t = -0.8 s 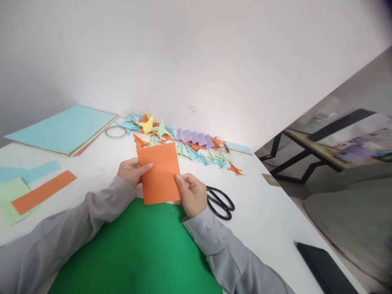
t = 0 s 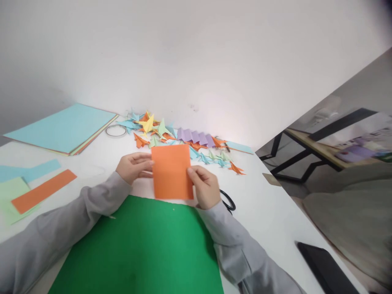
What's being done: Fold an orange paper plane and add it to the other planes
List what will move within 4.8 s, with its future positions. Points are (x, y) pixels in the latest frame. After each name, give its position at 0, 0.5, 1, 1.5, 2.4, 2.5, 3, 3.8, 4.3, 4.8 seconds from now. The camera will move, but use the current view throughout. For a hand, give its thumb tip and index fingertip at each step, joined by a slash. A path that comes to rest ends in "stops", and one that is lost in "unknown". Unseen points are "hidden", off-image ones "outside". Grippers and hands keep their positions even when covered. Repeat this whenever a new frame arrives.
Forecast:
orange paper sheet: (172, 172) (165, 169) (165, 166) (166, 170) (166, 166) (166, 167) (148, 163) (152, 161) stops
black-handled scissors: (225, 200) (225, 200) (225, 200) (225, 200) (225, 200) (225, 200) (225, 200) (207, 191) stops
left hand: (156, 161)/(154, 157) (163, 182)/(171, 181) (151, 170)/(160, 172) (160, 181)/(167, 181) (163, 171)/(163, 159) (161, 171)/(161, 161) (151, 163)/(150, 158) (155, 162)/(154, 156) stops
right hand: (187, 170)/(185, 175) (171, 184)/(165, 181) (195, 174)/(190, 170) (173, 182)/(168, 178) (185, 173)/(184, 177) (185, 172)/(184, 178) (178, 178)/(176, 176) (215, 190)/(215, 188) (210, 196)/(209, 190) (212, 197)/(210, 187)

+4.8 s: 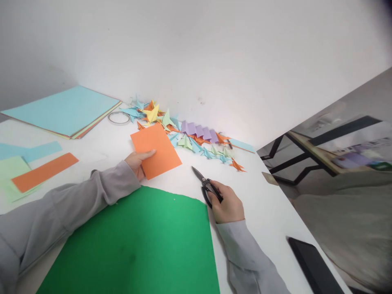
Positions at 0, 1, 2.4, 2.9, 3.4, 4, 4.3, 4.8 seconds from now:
orange paper sheet: (156, 151) (154, 152) (161, 158) (161, 156) (159, 157) (157, 155) (157, 152) (155, 151)
black-handled scissors: (207, 185) (192, 188) (193, 194) stops
left hand: (157, 151)/(158, 146) (155, 149)/(158, 145) (162, 157)/(164, 150) (159, 157)/(163, 148) (166, 161)/(166, 151) (165, 161)/(163, 151) stops
right hand: (211, 190)/(210, 180) (215, 176)/(177, 177) (210, 178)/(173, 171) (208, 179)/(176, 167) (208, 180)/(173, 169) (208, 180)/(171, 171) (210, 180)/(172, 172) (214, 180)/(175, 168)

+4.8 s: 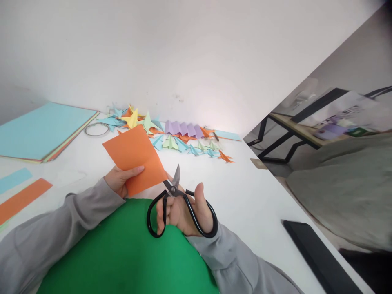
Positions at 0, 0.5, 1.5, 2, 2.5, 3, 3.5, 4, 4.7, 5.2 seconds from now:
orange paper sheet: (135, 160) (134, 159) (137, 163) (137, 164) (138, 165) (143, 169) (142, 175) (141, 173) (141, 176) (143, 177)
left hand: (145, 166)/(145, 155) (145, 164)/(142, 152) (146, 168)/(143, 158) (147, 169)/(146, 158) (148, 170)/(146, 160) (148, 174)/(150, 166) (144, 168)/(146, 164) (146, 168)/(146, 161) (146, 170)/(146, 163) (149, 171)/(149, 164)
right hand: (199, 179)/(159, 174) (199, 180)/(161, 172) (194, 180)/(158, 177) (194, 178)/(157, 180) (195, 177)/(159, 192) (194, 175)/(156, 183) (193, 176)/(156, 183) (195, 176)/(157, 179) (195, 175)/(156, 187) (194, 173)/(162, 191)

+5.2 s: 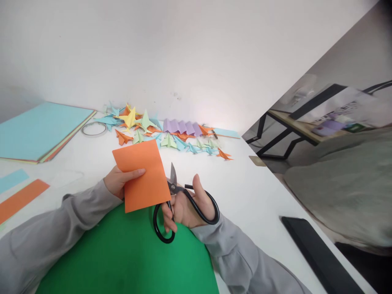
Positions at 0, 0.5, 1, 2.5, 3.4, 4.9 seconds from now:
orange paper sheet: (141, 176) (141, 173) (146, 182) (147, 187) (148, 194) (150, 202)
left hand: (147, 169)/(148, 163) (145, 168)/(146, 162) (143, 167)/(150, 168) (148, 172)/(153, 167) (141, 171)/(151, 174) (149, 178)/(157, 176)
right hand: (192, 171)/(161, 190) (198, 172)/(158, 172) (197, 171)/(158, 174) (195, 174)/(157, 179) (197, 172)/(159, 175) (195, 171)/(159, 175)

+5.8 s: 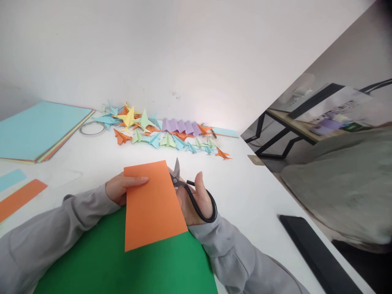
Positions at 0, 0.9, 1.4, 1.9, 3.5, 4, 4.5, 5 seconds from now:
orange paper sheet: (153, 204) (152, 207) (151, 202) (154, 191) (166, 180) (164, 207) (156, 160) (161, 170)
black-handled scissors: (184, 190) (184, 189) (198, 180) (215, 177) (228, 183) stops
left hand: (150, 178)/(157, 177) (151, 181)/(158, 179) (150, 178)/(155, 178) (148, 177)/(153, 168) unknown
right hand: (196, 170)/(162, 166) (198, 170)/(163, 165) (213, 164)/(186, 158) (213, 180)/(218, 169) (176, 169)/(173, 171) (167, 185)/(164, 183) (181, 173)/(183, 153) (178, 177)/(175, 169)

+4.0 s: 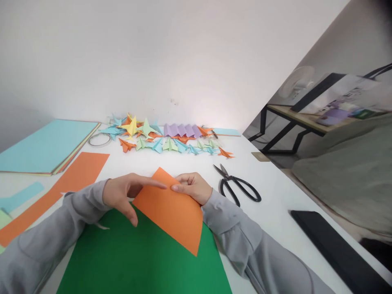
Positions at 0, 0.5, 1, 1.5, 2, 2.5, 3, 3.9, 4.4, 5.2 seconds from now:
orange paper sheet: (171, 209) (161, 164) (166, 173) (165, 182) (165, 182) (164, 183) (163, 184) (163, 190) stops
left hand: (146, 222)/(167, 188) (150, 183)/(153, 160) (153, 193)/(156, 171) (143, 188)/(152, 186) (145, 183)/(143, 178) (144, 182)/(142, 176) (142, 180)/(141, 179) (171, 213)/(166, 193) (174, 218)/(167, 194) (171, 214)/(166, 193)
right hand: (172, 187)/(170, 186) (186, 175)/(186, 155) (183, 179)/(179, 171) (187, 186)/(180, 182) (185, 183)/(193, 192) (186, 182)/(187, 175) (184, 188)/(181, 183) (184, 189)/(178, 183) stops

